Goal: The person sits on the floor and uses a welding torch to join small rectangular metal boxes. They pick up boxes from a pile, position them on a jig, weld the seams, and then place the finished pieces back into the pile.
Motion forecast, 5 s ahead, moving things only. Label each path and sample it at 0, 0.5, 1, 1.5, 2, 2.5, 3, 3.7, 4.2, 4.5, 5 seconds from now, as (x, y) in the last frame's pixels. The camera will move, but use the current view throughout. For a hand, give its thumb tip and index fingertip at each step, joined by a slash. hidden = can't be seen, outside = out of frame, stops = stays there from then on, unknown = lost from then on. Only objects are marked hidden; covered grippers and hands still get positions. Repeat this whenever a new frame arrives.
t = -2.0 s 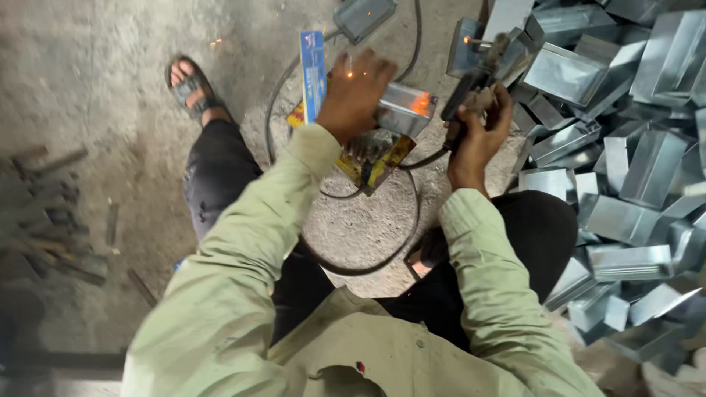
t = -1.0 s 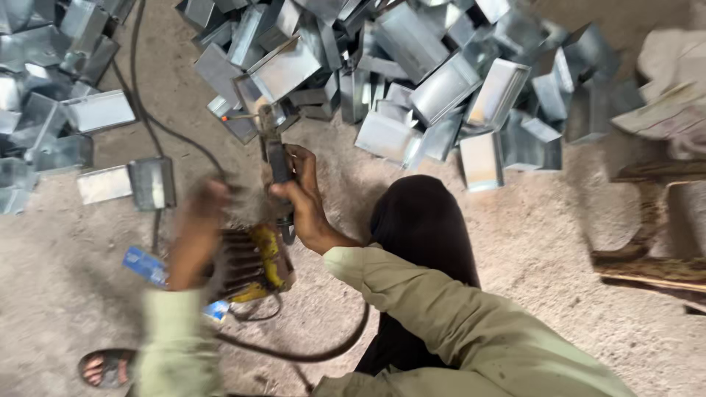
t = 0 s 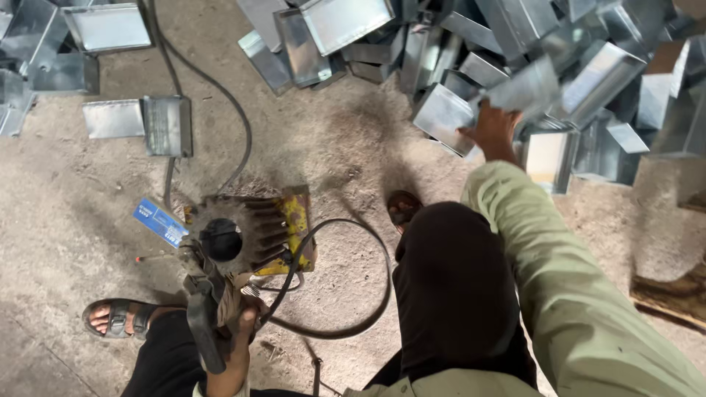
welding torch (electrode holder): (207, 309) (200, 328) (198, 315) (213, 310) (193, 301) (220, 301) (216, 300) (280, 258) (294, 255) (278, 243) (301, 195)
small sheet-metal box: (521, 94) (384, 140) (364, 171) (364, 171) (364, 171) (364, 171) (364, 171) (364, 171) (364, 171) (364, 171) hidden
small sheet-metal box: (446, 118) (446, 118) (446, 118) (405, 122) (384, 146) (384, 146) (384, 146) (384, 146) (384, 146) (384, 146) hidden
small sheet-metal box: hidden (452, 80) (452, 80) (452, 80) (452, 80) (452, 80) (464, 140) (469, 172) (486, 178) (433, 167) (342, 157)
small sheet-metal box: hidden (497, 111) (497, 111) (497, 111) (497, 111) (503, 122) (495, 147) (523, 197) (536, 198) (490, 163) (384, 140)
left hand: (253, 309)/(252, 303) (250, 320)/(248, 318) (248, 317)/(236, 305) (261, 308)/(243, 291) (260, 303)/(243, 286) (260, 302)/(245, 286) (258, 304)/(245, 291) (303, 272)/(291, 266) (316, 268)/(302, 261) (306, 258)/(292, 253) (325, 206)/(310, 206)
right hand: (459, 133)/(484, 107) (405, 183)/(396, 180) (420, 155)/(426, 139) (390, 154)/(387, 146) (414, 134)/(426, 126) (461, 145)/(482, 131) (475, 178)/(481, 175) (510, 214)/(522, 214) (485, 198)/(495, 198) (444, 183)/(446, 176) (363, 166)/(369, 155)

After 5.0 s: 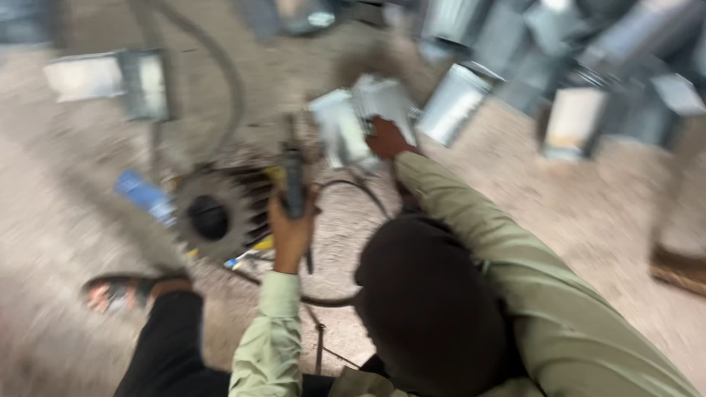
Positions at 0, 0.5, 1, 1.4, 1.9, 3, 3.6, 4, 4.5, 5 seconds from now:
welding torch (electrode holder): (293, 176) (316, 147) (339, 152) (351, 195) (334, 192) (326, 190) (345, 214) (369, 254) (378, 255) (389, 256)
small sheet-metal box: (455, 103) (455, 103) (455, 103) (455, 103) (459, 120) (374, 125) (374, 125) (374, 125) (374, 125) hidden
small sheet-metal box: (574, 121) (574, 121) (530, 137) (479, 126) (509, 133) (408, 91) (408, 91) (408, 91) (408, 91) hidden
small sheet-metal box: hidden (596, 56) (596, 56) (596, 56) (596, 56) (596, 56) (577, 95) (574, 109) (525, 76) (425, 85)
left hand: (320, 189)/(305, 187) (338, 158)/(327, 158) (356, 168)/(343, 166) (368, 207)/(354, 205) (353, 200)/(338, 197) (341, 202)/(322, 189) (358, 230)/(335, 212) (374, 273)/(354, 259) (432, 154)/(403, 132) (360, 151)/(349, 138)
right hand: (368, 137)/(375, 125) (563, 123)/(605, 109) (541, 151)/(549, 150) (477, 148)/(489, 160) (482, 146)/(491, 156) (515, 113)/(553, 89) (520, 148)/(518, 144) (522, 149)/(523, 146) (467, 162)/(459, 153) (537, 106)/(549, 105)

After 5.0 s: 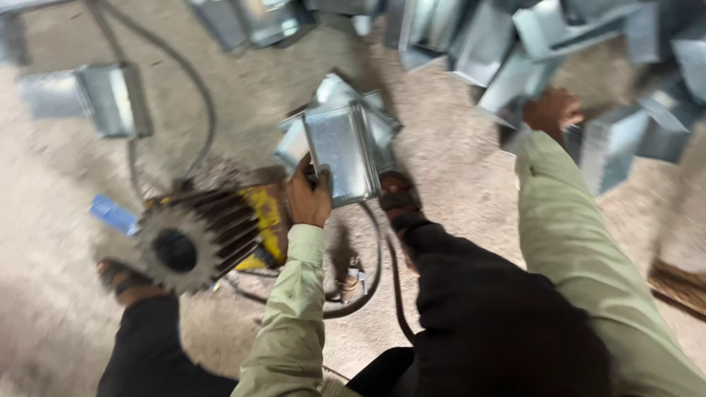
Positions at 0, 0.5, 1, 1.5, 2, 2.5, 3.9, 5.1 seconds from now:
small sheet-metal box: (342, 152) (282, 176) (336, 159) (530, 95) (530, 95) hidden hidden hidden
small sheet-metal box: (518, 86) (428, 123) (388, 94) (388, 94) (388, 94) hidden hidden hidden
small sheet-metal box: (612, 149) (612, 149) (612, 149) (614, 111) (472, 110) (332, 145) (326, 138) hidden
small sheet-metal box: (561, 156) (561, 156) (561, 156) (561, 156) (596, 124) (476, 133) (406, 152) hidden
left hand: (323, 171)/(312, 155) (303, 174)/(294, 167) (315, 152)/(289, 137) (493, 151)/(475, 119) (434, 121)/(425, 117) (311, 148)/(304, 161) (410, 120)/(398, 96) (291, 172)/(286, 167)
right hand: (528, 100)/(541, 98) (465, 136)/(468, 135) (488, 100)/(508, 86) (554, 133)/(560, 132) (594, 116)/(597, 101) (500, 111)/(502, 103) outside (349, 160)/(347, 152)

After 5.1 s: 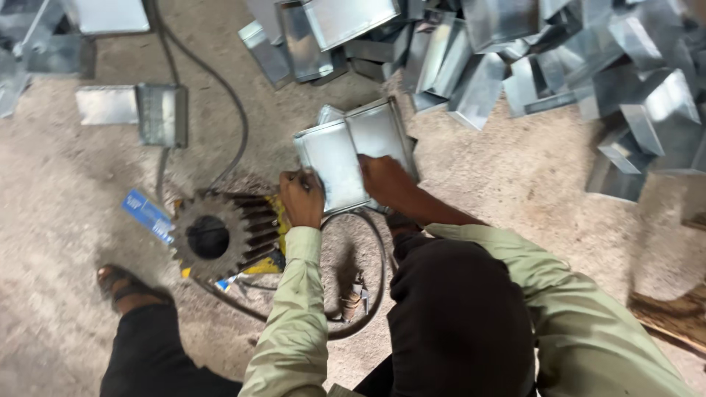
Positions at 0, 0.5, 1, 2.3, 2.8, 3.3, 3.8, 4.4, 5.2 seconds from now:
small sheet-metal box: (331, 168) (335, 137) (335, 137) hidden hidden hidden hidden hidden hidden
small sheet-metal box: (382, 141) (385, 125) (385, 125) hidden hidden hidden hidden hidden hidden
small sheet-metal box: (350, 19) (350, 19) (362, 14) (351, 131) (342, 116) (342, 116) (342, 116) hidden hidden
small sheet-metal box: hidden hidden hidden (406, 139) (401, 125) (401, 125) (401, 125) hidden hidden
small sheet-metal box: hidden hidden hidden (506, 1) (506, 1) (484, 7) (502, 1) (312, 129) (279, 144)
small sheet-metal box: hidden hidden hidden hidden hidden hidden (451, 38) (405, 84) (360, 101)
left hand: (311, 173)/(306, 170) (298, 164)/(286, 154) (309, 153)/(308, 144) (327, 116)/(319, 111) (303, 136)/(299, 128) (309, 136)/(309, 131) (399, 126)/(365, 96) (305, 145)/(285, 127) (308, 241)/(301, 230)
right hand: (363, 162)/(361, 158) (411, 29)/outside (416, 9)/(401, 5) (410, 199)/(406, 185) (492, 67)/(510, 42) (500, 32)/(494, 33) (516, 84)/(502, 81) (420, 134)/(421, 126) (350, 143)/(346, 133)

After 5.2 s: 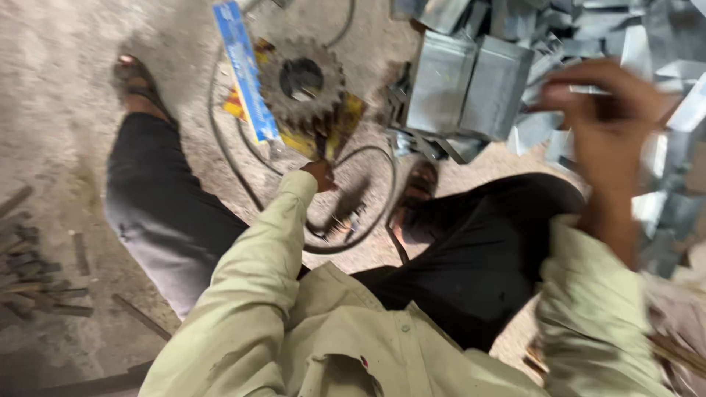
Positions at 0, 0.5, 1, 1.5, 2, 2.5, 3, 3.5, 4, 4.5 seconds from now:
welding torch (electrode holder): (347, 224) (368, 217) (393, 202) (461, 107) (489, 95) (394, 124) (355, 117) (352, 111) stops
small sheet-metal box: (440, 84) (440, 84) (440, 84) (440, 84) (443, 82) (315, 118) (307, 107) (306, 95) stops
left hand: (332, 187)/(331, 175) (374, 232)/(373, 214) (394, 216)/(394, 204) (443, 105)/(435, 88) (414, 85)/(413, 80) (303, 117)/(302, 102) (306, 139)/(302, 109) (319, 137)/(316, 123) (323, 144)/(319, 131) (326, 141)/(319, 127)
right hand: (548, 101)/(549, 92) (423, 120)/(425, 107) (523, 69)/(518, 71) (476, 95)/(442, 87) (511, 78)/(476, 80) (391, 121)/(408, 106) (354, 139)/(389, 99) (356, 135)/(383, 94) (357, 134)/(379, 98) (357, 133)/(378, 97)

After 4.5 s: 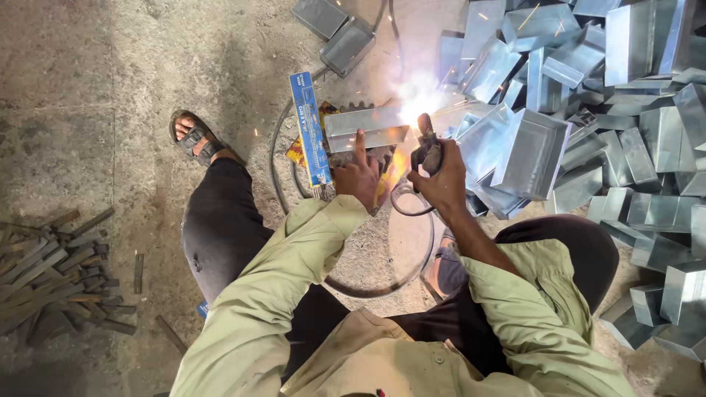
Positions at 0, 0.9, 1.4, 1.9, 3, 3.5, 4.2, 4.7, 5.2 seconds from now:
welding torch (electrode holder): (428, 152) (359, 171) (370, 165) (381, 160) (468, 165) (443, 147) (436, 153) (438, 151) (440, 148)
small sheet-metal box: (365, 129) (382, 133) (380, 136) (379, 139) (367, 133) (384, 136) stops
left hand: (370, 174)/(365, 161) (374, 212)/(368, 199) (367, 215)/(365, 201) (373, 207)/(373, 192) (363, 150)/(370, 146) (362, 127)/(383, 117) (337, 116)/(338, 98) (330, 106)/(328, 92) (297, 87)/(295, 74)
right hand: (410, 172)/(435, 142) (357, 198)/(365, 157) (357, 197)/(363, 166) (371, 182)/(389, 150) (464, 149)/(493, 130) (419, 162)/(457, 138) (415, 169)/(449, 139) (418, 169)/(450, 140) (427, 160)/(457, 138)

